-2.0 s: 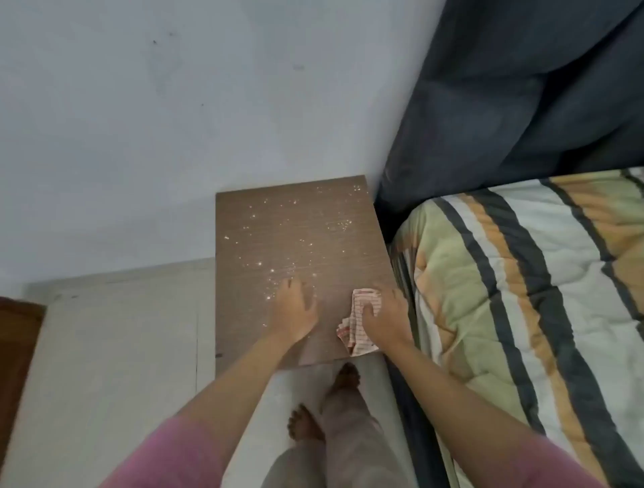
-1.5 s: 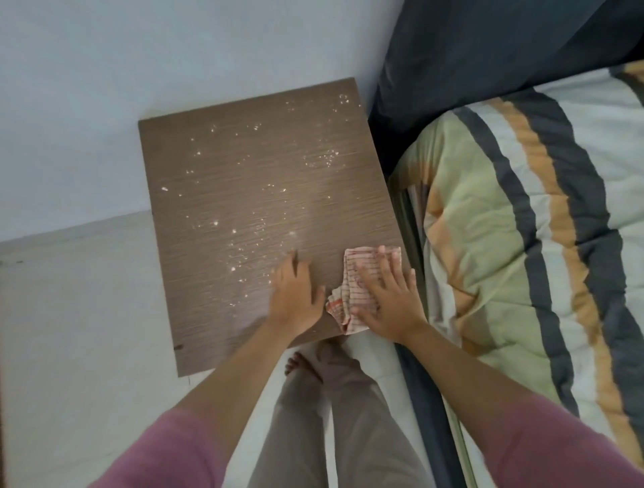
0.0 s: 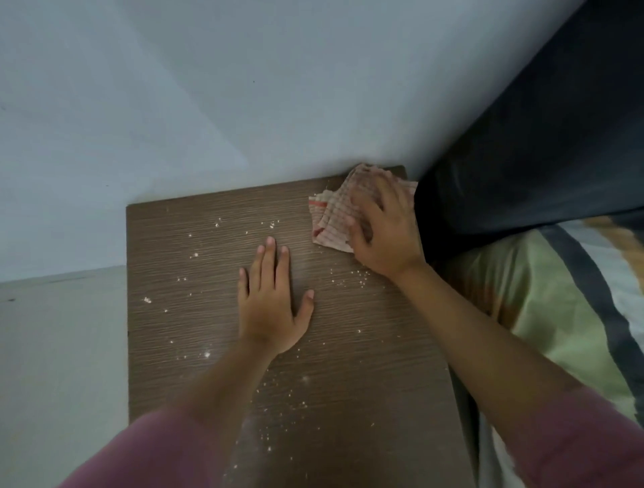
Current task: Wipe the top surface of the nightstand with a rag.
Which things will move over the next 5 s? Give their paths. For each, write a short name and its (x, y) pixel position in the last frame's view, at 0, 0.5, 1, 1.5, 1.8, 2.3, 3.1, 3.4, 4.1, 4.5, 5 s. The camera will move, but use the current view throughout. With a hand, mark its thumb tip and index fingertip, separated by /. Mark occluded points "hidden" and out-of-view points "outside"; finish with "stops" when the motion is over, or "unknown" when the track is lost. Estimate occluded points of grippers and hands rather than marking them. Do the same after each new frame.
red and white checked rag: (358, 208) (360, 212) (373, 299) (394, 418) (405, 465) outside (389, 278) (377, 186) (330, 202) (308, 215) (307, 290)
left hand: (309, 289)/(281, 248) (308, 289)/(281, 249) (311, 298)/(283, 255) (320, 484)/(297, 431) (323, 485)/(297, 434) (322, 482)/(297, 431) (304, 308)/(273, 263) (306, 283)/(273, 241) (305, 282)/(272, 240) (285, 285)/(261, 251) (254, 445)/(228, 397)
right hand: (350, 221)/(352, 195) (345, 230)/(339, 198) (358, 315)/(353, 278) (376, 441)/(373, 395) (386, 486)/(383, 440) outside (408, 292)/(397, 259) (384, 201)/(379, 172) (314, 216)/(315, 185) (296, 228)/(286, 202) (294, 304)/(282, 276)

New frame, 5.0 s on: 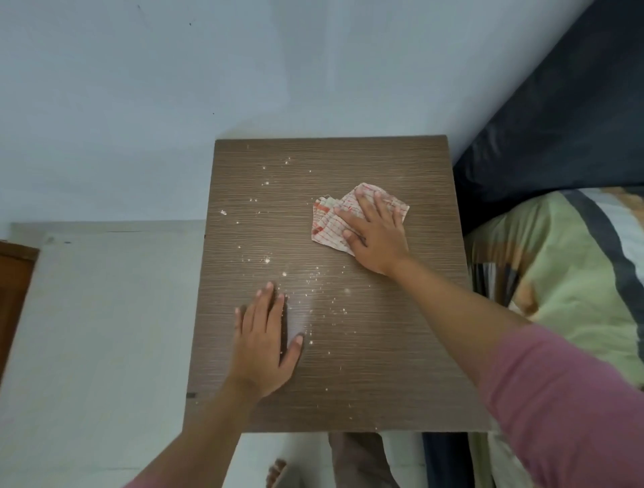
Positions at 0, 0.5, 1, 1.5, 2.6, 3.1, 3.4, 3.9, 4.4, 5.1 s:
red and white checked rag: (357, 218) (356, 272) (351, 335) (361, 416) (333, 241) (323, 161) (303, 161) (300, 199) (299, 259) (299, 334)
left hand: (300, 334)/(281, 296) (298, 353)/(277, 309) (294, 353)/(276, 310) (291, 347)/(277, 309) (254, 267)/(235, 230) (254, 239)/(237, 205) (255, 238)/(236, 205) (254, 239)/(236, 204) (236, 264)/(228, 230) (233, 377)/(227, 337)
right hand: (345, 228)/(337, 207) (343, 281)/(336, 257) (338, 348)/(332, 314) (354, 430)/(341, 396) (349, 247)/(342, 222) (314, 167)/(312, 149) (295, 168)/(289, 152) (293, 206)/(285, 192) (290, 268)/(285, 249) (288, 349)/(282, 326)

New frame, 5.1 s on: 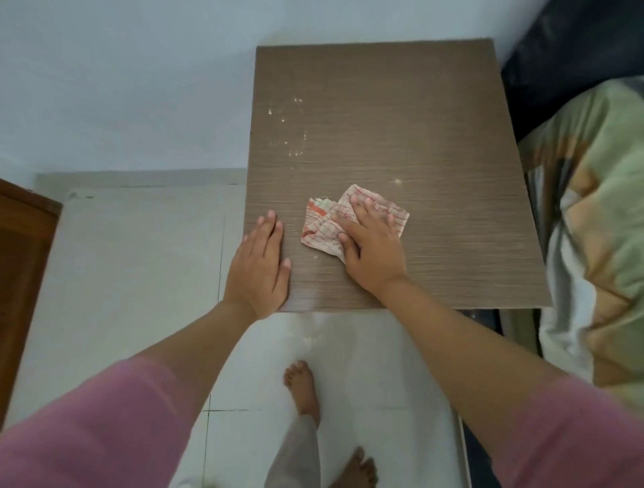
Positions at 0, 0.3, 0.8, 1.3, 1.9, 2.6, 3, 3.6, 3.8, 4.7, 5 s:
red and white checked rag: (352, 221) (354, 251) (351, 317) (361, 261) (323, 77) (283, 68) (279, 79) (288, 135) (289, 164) (308, 268) (314, 285)
left hand: (287, 260)/(278, 227) (287, 259)/(278, 224) (288, 257)/(278, 223) (293, 268)/(274, 224) (303, 186)/(270, 150) (302, 190)/(270, 156) (302, 190)/(270, 155) (282, 220)/(259, 190) (270, 293)/(259, 258) (253, 305)/(250, 280) (252, 304)/(248, 278)
right hand: (342, 233)/(334, 216) (345, 263)/(335, 243) (348, 324)/(333, 307) (382, 266)/(376, 244) (336, 79)/(333, 68) (274, 73)/(263, 59) (265, 93)/(256, 74) (273, 148)/(264, 129) (273, 177)/(265, 156) (291, 280)/(286, 256) (303, 295)/(294, 273)

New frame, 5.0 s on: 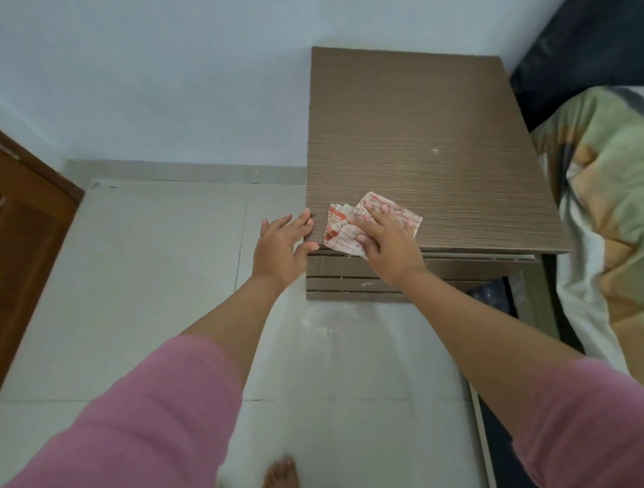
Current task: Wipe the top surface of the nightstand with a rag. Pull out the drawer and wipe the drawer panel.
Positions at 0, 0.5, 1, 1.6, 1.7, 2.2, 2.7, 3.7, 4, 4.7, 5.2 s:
red and white checked rag: (369, 224) (368, 237) (368, 240) (366, 243) (366, 244) (366, 245) (366, 243) (365, 244) (368, 251) (365, 296) (395, 295)
brown wooden drawer: (427, 270) (427, 270) (427, 270) (427, 270) (427, 270) (427, 270) (418, 272) (422, 289) (422, 296) stops
left hand: (313, 240)/(309, 219) (313, 241)/(309, 220) (309, 241)/(307, 219) (313, 241)/(310, 221) (313, 239)/(311, 221) (314, 244)/(309, 250) (309, 263)/(311, 252) (309, 284)/(310, 282) (307, 292)/(310, 294) stops
right hand: (360, 233)/(350, 216) (362, 245)/(352, 229) (365, 249)/(352, 233) (363, 254)/(352, 238) (362, 255)/(351, 236) (361, 249)/(354, 231) (361, 245)/(356, 224) (361, 246)/(357, 226) (367, 255)/(362, 236) (348, 293)/(352, 280) (379, 291)/(386, 275)

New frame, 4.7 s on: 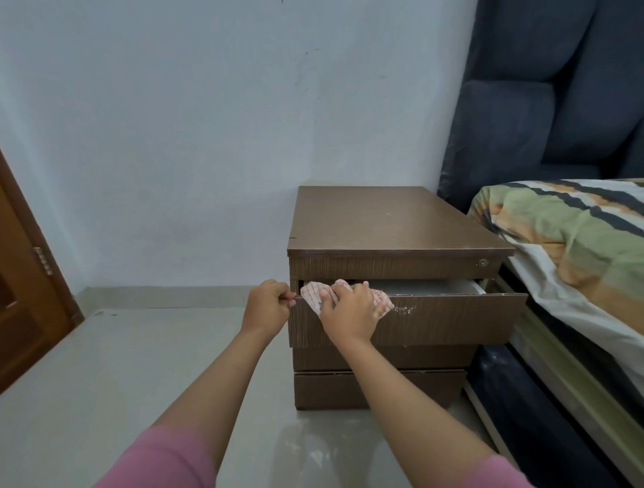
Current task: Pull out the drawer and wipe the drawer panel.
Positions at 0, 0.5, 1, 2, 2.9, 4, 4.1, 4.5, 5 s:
red and white checked rag: (345, 300) (374, 299) (414, 300) (474, 306) (510, 299) (500, 315) (484, 297) (474, 301) (510, 303)
right hand: (328, 290)/(332, 288) (357, 289)/(363, 283) (396, 290)/(398, 282) (452, 291)/(445, 285) (518, 288)/(514, 281) (504, 320)/(525, 325) (482, 302)/(508, 303) (463, 286)/(496, 284) (501, 286)/(512, 277)

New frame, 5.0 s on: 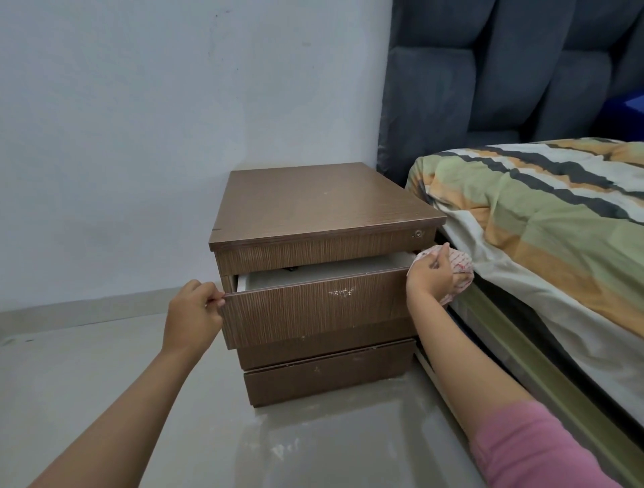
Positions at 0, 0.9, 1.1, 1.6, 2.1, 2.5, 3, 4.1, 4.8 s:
red and white checked rag: (444, 271) (419, 282) (419, 302) (371, 283) (365, 298) (373, 280) (431, 271) (422, 274) (422, 279)
right hand: (434, 255)/(445, 245) (401, 278)/(433, 274) (408, 296)/(437, 297) (350, 280)/(388, 275) (351, 299)/(387, 300) (340, 268)/(392, 276) (405, 256)/(446, 272) (406, 283)/(428, 263) (405, 267)/(408, 257)

